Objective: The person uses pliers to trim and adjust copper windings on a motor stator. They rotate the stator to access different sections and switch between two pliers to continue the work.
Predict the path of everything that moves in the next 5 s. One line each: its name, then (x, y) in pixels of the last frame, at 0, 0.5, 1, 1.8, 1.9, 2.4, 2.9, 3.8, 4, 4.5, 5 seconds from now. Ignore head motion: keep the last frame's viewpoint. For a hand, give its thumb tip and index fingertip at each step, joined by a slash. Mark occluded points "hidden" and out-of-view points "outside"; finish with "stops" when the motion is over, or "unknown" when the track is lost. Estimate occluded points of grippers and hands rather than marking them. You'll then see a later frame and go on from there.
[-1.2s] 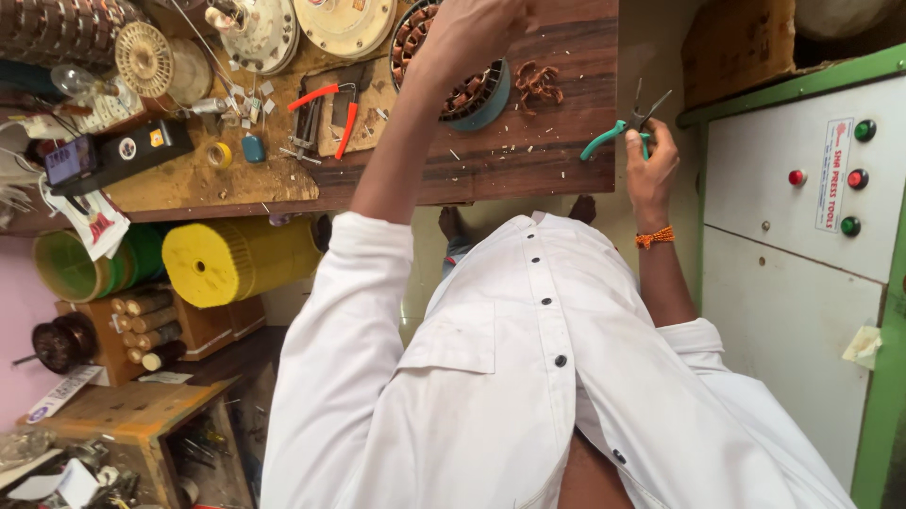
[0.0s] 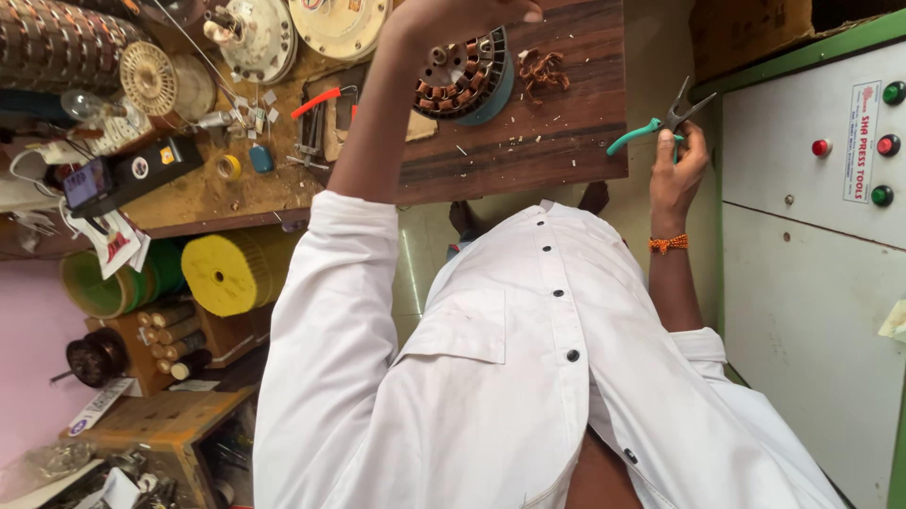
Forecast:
teal-handled pliers: (668, 124) (587, 151) (539, 116) (556, 123) (557, 117) (547, 115) (536, 115) (546, 104) (552, 111) (536, 120) (536, 114)
right hand: (663, 128)/(672, 118) (601, 154)/(604, 133) (542, 130)/(552, 101) (557, 127)/(566, 100) (558, 124)/(565, 98) (550, 126)/(561, 96) (539, 124)/(545, 94) (565, 149)/(545, 74) (554, 142)/(545, 89) (541, 112)/(505, 126) (532, 140)/(527, 97)

